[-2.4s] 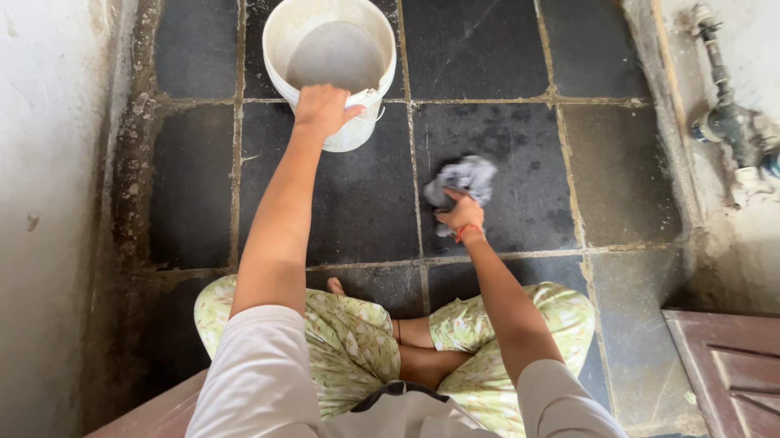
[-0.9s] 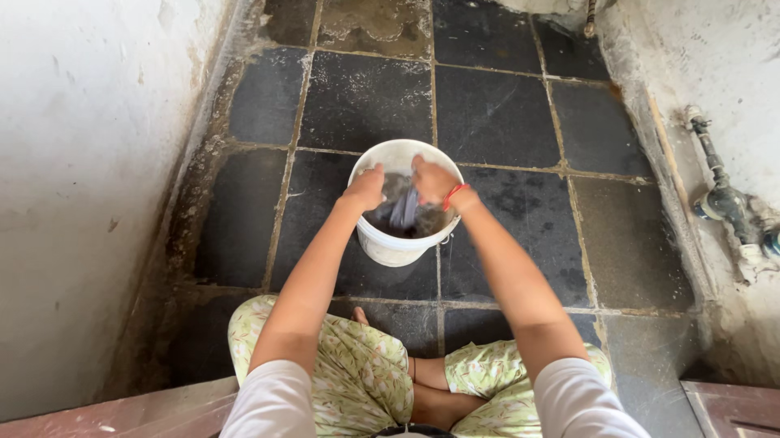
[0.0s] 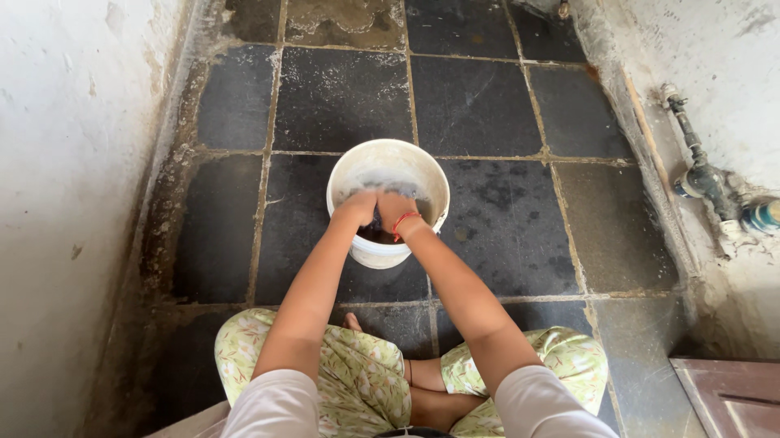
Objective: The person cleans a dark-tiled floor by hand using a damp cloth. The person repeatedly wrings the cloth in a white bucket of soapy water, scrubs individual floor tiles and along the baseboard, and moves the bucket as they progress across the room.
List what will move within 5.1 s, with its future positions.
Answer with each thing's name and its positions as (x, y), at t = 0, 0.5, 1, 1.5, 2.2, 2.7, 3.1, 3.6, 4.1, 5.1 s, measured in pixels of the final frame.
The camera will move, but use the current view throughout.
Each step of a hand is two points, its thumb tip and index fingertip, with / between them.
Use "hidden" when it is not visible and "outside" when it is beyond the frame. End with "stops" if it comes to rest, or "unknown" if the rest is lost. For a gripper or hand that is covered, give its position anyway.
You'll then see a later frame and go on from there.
grey-blue cloth: (380, 209) (377, 183) (388, 195) (383, 186) (382, 193) (378, 185) (395, 149) (382, 152) (372, 170) (376, 207)
left hand: (363, 215)/(370, 208) (369, 176)/(366, 159) (360, 223)/(358, 214) (377, 174)/(378, 169) (369, 228)/(374, 220) (377, 172)/(385, 148) (401, 111)/(412, 71) (378, 126)/(375, 99) (357, 134)/(367, 108) (363, 227)/(362, 223)
right hand: (386, 217)/(381, 197) (381, 189)/(388, 163) (382, 232)/(373, 217) (408, 177)/(403, 152) (384, 233)/(388, 223) (372, 189)/(381, 153) (398, 116)/(408, 73) (379, 211)/(396, 194) (406, 169)/(412, 167) (371, 233)/(367, 199)

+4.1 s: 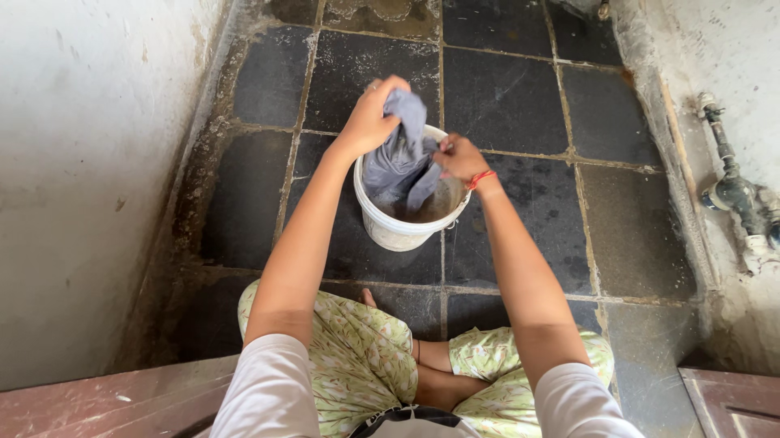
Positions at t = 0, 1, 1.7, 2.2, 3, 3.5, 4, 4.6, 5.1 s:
grey-blue cloth: (401, 152) (399, 192) (415, 135) (427, 91) (405, 200) (434, 110) (433, 95) (394, 208) (429, 117)
left hand: (391, 115)/(403, 89) (385, 210)/(384, 207) (415, 113)/(412, 107) (424, 110)/(410, 73) (383, 164)/(388, 169) (380, 160)/(393, 150) (376, 166)/(388, 158) (376, 167)/(392, 172) (376, 166)/(391, 154)
right hand: (433, 155)/(439, 153) (392, 216)/(391, 184) (438, 101)/(434, 79) (461, 36)/(469, 30) (409, 209)/(391, 198) (466, 51)/(451, 26) (459, 42)/(467, 23) (416, 215)/(391, 208) (457, 70)/(441, 58)

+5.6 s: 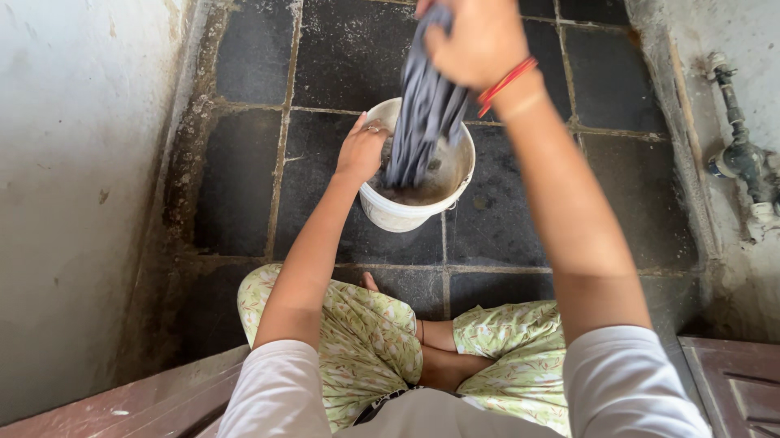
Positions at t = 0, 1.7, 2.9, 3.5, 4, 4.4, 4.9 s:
grey-blue cloth: (427, 103) (433, 83) (424, 91) (424, 116) (432, 109) (424, 131) (414, 163)
left hand: (371, 145)/(387, 136) (415, 132)/(411, 117) (430, 51)/(427, 5) (381, 140)/(375, 88) (435, 161)/(414, 102) (418, 160)/(405, 114) (394, 136)/(422, 119)
right hand: (431, 51)/(420, 39) (491, 37)/(501, 22) (393, 154)/(396, 135) (447, 132)/(461, 92) (437, 117)/(437, 95) (464, 106)/(422, 113) (432, 153)/(401, 156)

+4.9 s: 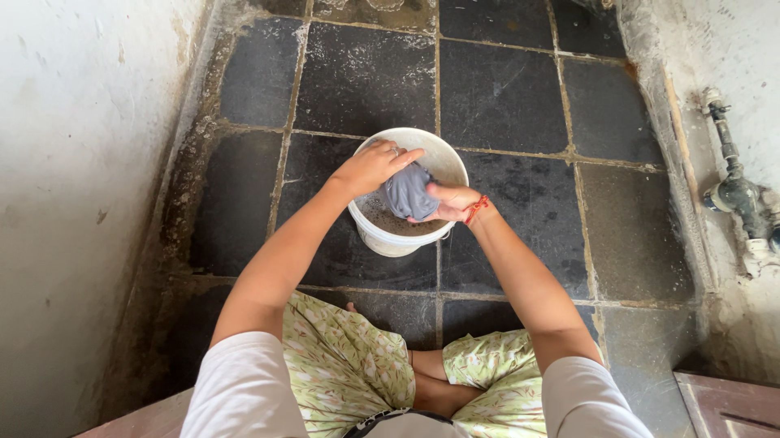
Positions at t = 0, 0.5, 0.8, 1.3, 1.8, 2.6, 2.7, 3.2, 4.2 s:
grey-blue cloth: (408, 191) (409, 184) (407, 173) (425, 151) (424, 179) (416, 165) stops
left hand: (390, 164)/(418, 149) (402, 165)/(405, 162) (389, 178)/(397, 162) (401, 164)/(408, 127) (408, 168)/(422, 153) (397, 157)/(416, 145) (396, 157)/(410, 146) (403, 157)/(419, 146) (398, 164)/(412, 143)
right hand: (426, 184)/(396, 184) (402, 210)/(420, 166) (412, 199)/(417, 155) (435, 157)/(438, 139) (446, 154)/(386, 179) (412, 187)/(409, 164) (408, 188)/(414, 157) (403, 196)/(417, 155) (421, 188)/(427, 144)

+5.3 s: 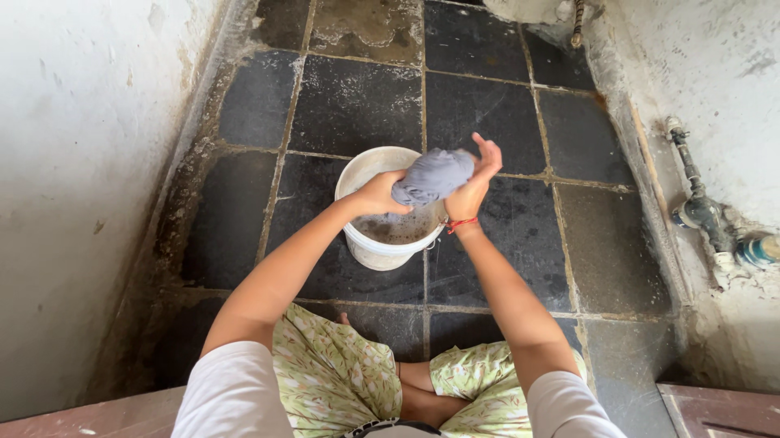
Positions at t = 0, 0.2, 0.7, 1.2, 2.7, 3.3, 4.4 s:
white plastic bucket: (390, 208) (390, 208) (390, 208) (390, 208) (391, 201) (390, 180) (391, 171)
grey-blue cloth: (433, 176) (424, 196) (411, 218) (415, 194) (486, 212) (528, 168) (475, 238)
left hand: (409, 211)/(417, 184) (398, 197)/(413, 165) (410, 169)/(426, 176) (392, 175)/(398, 169) (421, 252)/(412, 231) (418, 225)/(405, 213) (421, 220)/(408, 212)
right hand: (439, 165)/(472, 146) (433, 171)/(413, 170) (441, 209)/(383, 206) (410, 225)/(416, 168) (491, 220)/(511, 221) (554, 161)/(563, 163) (475, 209)/(502, 190)

